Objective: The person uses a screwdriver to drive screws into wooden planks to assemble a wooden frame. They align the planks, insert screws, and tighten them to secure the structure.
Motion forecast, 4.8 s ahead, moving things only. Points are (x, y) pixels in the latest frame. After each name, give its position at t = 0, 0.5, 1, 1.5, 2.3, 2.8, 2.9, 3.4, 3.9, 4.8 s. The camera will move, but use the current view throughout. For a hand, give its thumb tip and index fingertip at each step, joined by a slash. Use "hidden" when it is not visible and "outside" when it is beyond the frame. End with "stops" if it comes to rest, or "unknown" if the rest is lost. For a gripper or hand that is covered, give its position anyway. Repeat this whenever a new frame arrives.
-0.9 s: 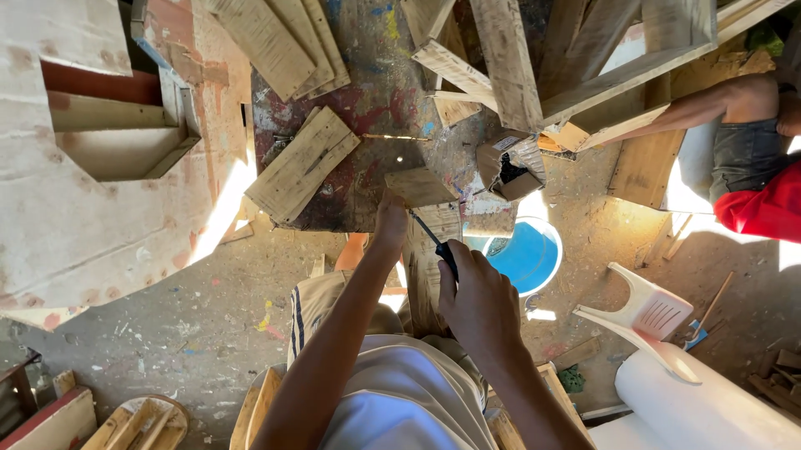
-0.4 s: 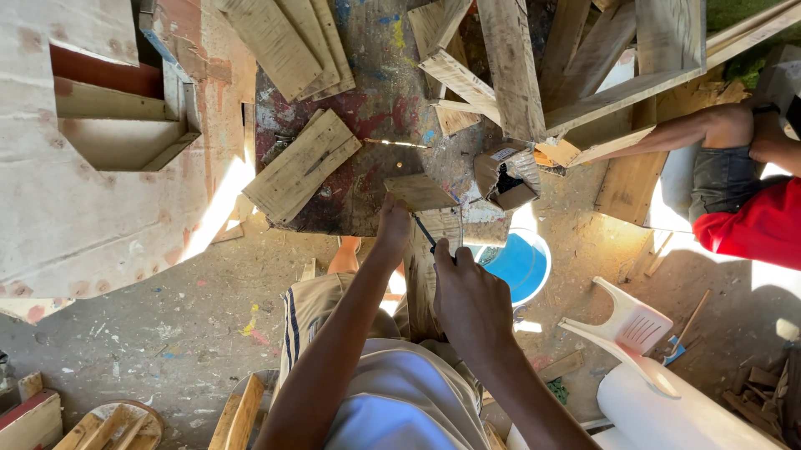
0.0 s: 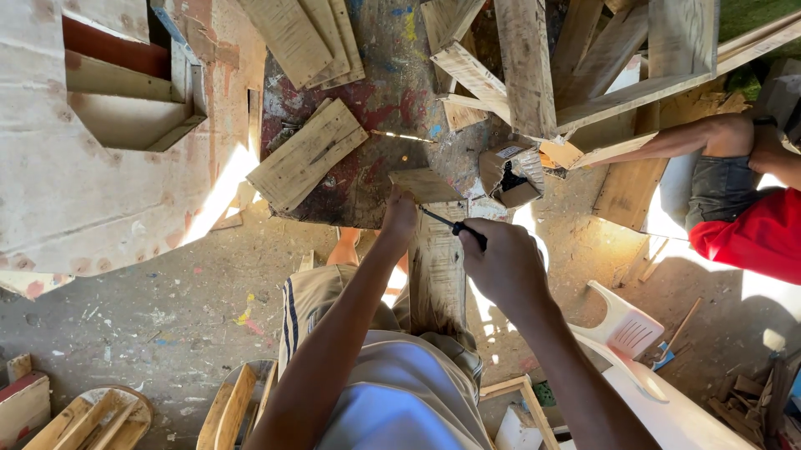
black-handled screwdriver: (456, 228) (442, 232) (442, 241) (444, 239) (431, 229) (438, 232) (435, 231) (432, 229) (428, 226) (437, 230)
left hand: (405, 191)/(391, 186) (408, 190)/(390, 183) (410, 193)/(391, 186) (415, 196)/(406, 206) (410, 196)/(414, 216) (408, 197)/(408, 217) (410, 197)/(410, 220) (407, 204)/(397, 175) (410, 205)/(412, 192) (411, 203)/(414, 192)
right hand: (467, 235)/(461, 236) (447, 242)/(445, 233) (443, 266)/(449, 249) (464, 272)/(457, 253) (439, 251)/(460, 248) (446, 243)/(465, 214) (449, 245)/(452, 229) (448, 245)/(453, 223) (432, 233)/(465, 233) (456, 254)/(460, 241)

